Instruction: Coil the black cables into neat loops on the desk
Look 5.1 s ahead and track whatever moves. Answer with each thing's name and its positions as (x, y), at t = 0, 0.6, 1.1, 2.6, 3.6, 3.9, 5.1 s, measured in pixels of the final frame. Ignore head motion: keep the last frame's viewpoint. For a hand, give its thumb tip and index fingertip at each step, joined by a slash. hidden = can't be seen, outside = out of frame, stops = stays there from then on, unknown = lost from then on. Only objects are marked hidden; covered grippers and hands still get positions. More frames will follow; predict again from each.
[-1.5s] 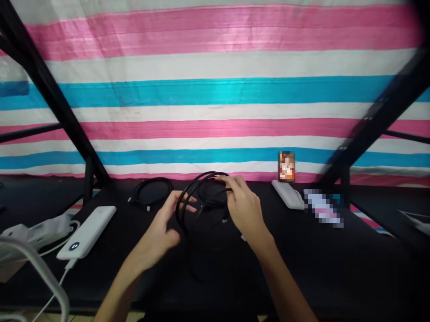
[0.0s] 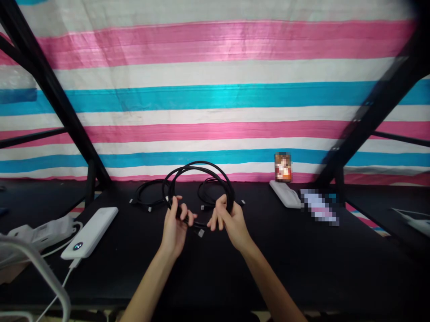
black cable: (199, 194) (209, 233) (219, 213) (219, 216) (214, 214) (211, 200) (218, 190)
left hand: (180, 197)/(184, 198) (210, 222)/(212, 216) (210, 210)/(202, 221) (213, 208)/(213, 209) (208, 208)/(197, 220) (202, 192)/(191, 205) (202, 190)/(200, 183)
right hand: (216, 203)/(216, 210) (207, 215)/(205, 210) (228, 188)/(234, 197) (214, 208)/(215, 194) (216, 201)/(220, 208) (221, 194)/(219, 192) (227, 196)/(230, 191)

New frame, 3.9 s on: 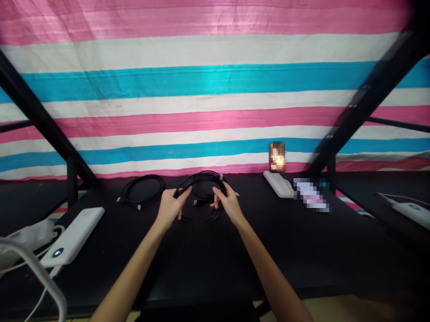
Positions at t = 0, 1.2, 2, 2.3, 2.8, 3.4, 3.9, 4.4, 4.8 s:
black cable: (200, 197) (210, 184) stops
black cable: (143, 191) (143, 191) (144, 189) (134, 175) (207, 210) (205, 209) (206, 213) (206, 222) (208, 223)
left hand: (192, 187)/(180, 202) (195, 184)/(192, 177) (161, 190)/(158, 191) (146, 185)/(143, 183) (211, 239)/(217, 232) (212, 238)/(217, 229) (193, 202)/(191, 194) (190, 205)/(195, 206) (183, 207)/(188, 209)
right hand: (213, 188)/(211, 185) (221, 189)/(223, 184) (226, 188)/(225, 182) (218, 187)/(215, 185) (227, 180)/(211, 184) (218, 189)/(214, 181) (216, 196)/(212, 188) (217, 188)/(210, 202) (190, 221)/(186, 225)

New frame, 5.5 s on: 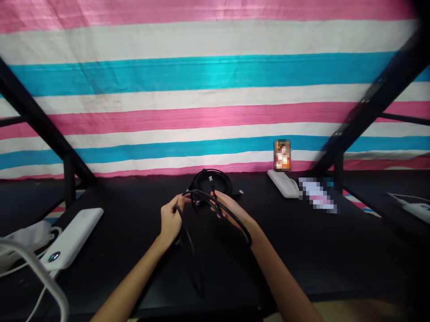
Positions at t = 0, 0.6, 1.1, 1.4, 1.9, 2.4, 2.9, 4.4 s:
black cable: (210, 226) (206, 224) (210, 220) (206, 213) (196, 219) (216, 234) (228, 243) (207, 201)
left hand: (183, 197)/(190, 200) (188, 200)/(194, 196) (171, 193)/(187, 194) (162, 190)/(182, 190) (149, 188)/(174, 188) (189, 198)/(197, 196) (204, 210)/(206, 210) (194, 197)/(189, 216)
right hand: (213, 191)/(211, 196) (233, 178)/(231, 182) (250, 174)/(245, 179) (244, 175)/(240, 181) (244, 176)/(240, 181) (203, 195)/(196, 200) (196, 209)/(191, 201) (225, 183)/(221, 188)

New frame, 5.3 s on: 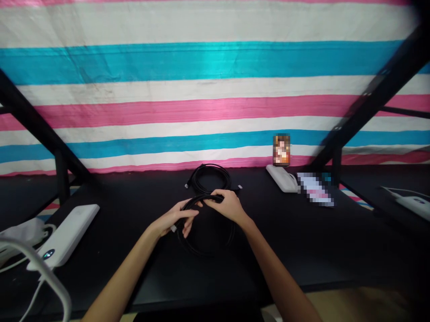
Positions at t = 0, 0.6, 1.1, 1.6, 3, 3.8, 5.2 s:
black cable: (206, 224) (205, 221) (209, 193) (205, 210) (202, 215) (206, 204) (201, 211)
left hand: (199, 212)/(203, 207) (192, 197)/(196, 203) (185, 189)/(197, 190) (186, 188)/(192, 199) (194, 198)/(192, 192) (193, 195)/(193, 190) (182, 189)/(192, 195)
right hand: (206, 200)/(209, 201) (206, 197)/(209, 200) (224, 179)/(222, 186) (209, 190)/(216, 197) (211, 185)/(209, 198) (216, 183)/(217, 185) unknown

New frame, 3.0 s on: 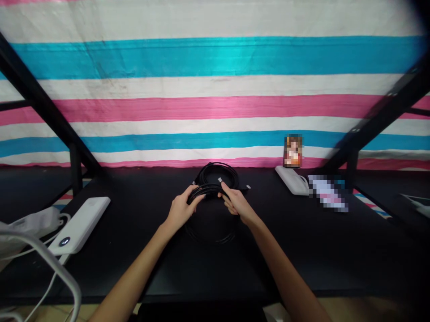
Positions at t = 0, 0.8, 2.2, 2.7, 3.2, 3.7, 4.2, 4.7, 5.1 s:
black cable: (211, 213) (215, 202) (210, 209) (213, 196) (211, 200) (200, 185) (192, 179) (201, 182) (209, 187)
left hand: (203, 195)/(201, 190) (203, 192)/(203, 188) (192, 186)/(202, 192) (205, 198)/(205, 202) (209, 226)/(218, 216) (207, 205)/(211, 194) (205, 199)/(208, 187) (211, 207)/(218, 196) (196, 188)/(200, 187)
right hand: (221, 183)/(218, 197) (226, 182)/(226, 184) unknown

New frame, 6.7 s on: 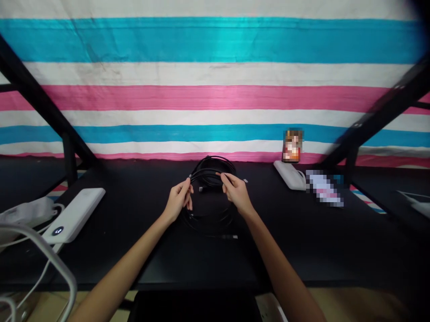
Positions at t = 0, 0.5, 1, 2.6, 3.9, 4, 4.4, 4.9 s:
black cable: (209, 202) (207, 206) (209, 195) (192, 172) (207, 182) (205, 181) (201, 176) (209, 174)
left hand: (190, 179)/(193, 191) (191, 181)/(193, 186) (199, 188)/(202, 192) (179, 173)/(188, 176) (208, 196)/(215, 196) (207, 195)/(214, 196) (197, 187)/(195, 182) (200, 184)/(196, 177)

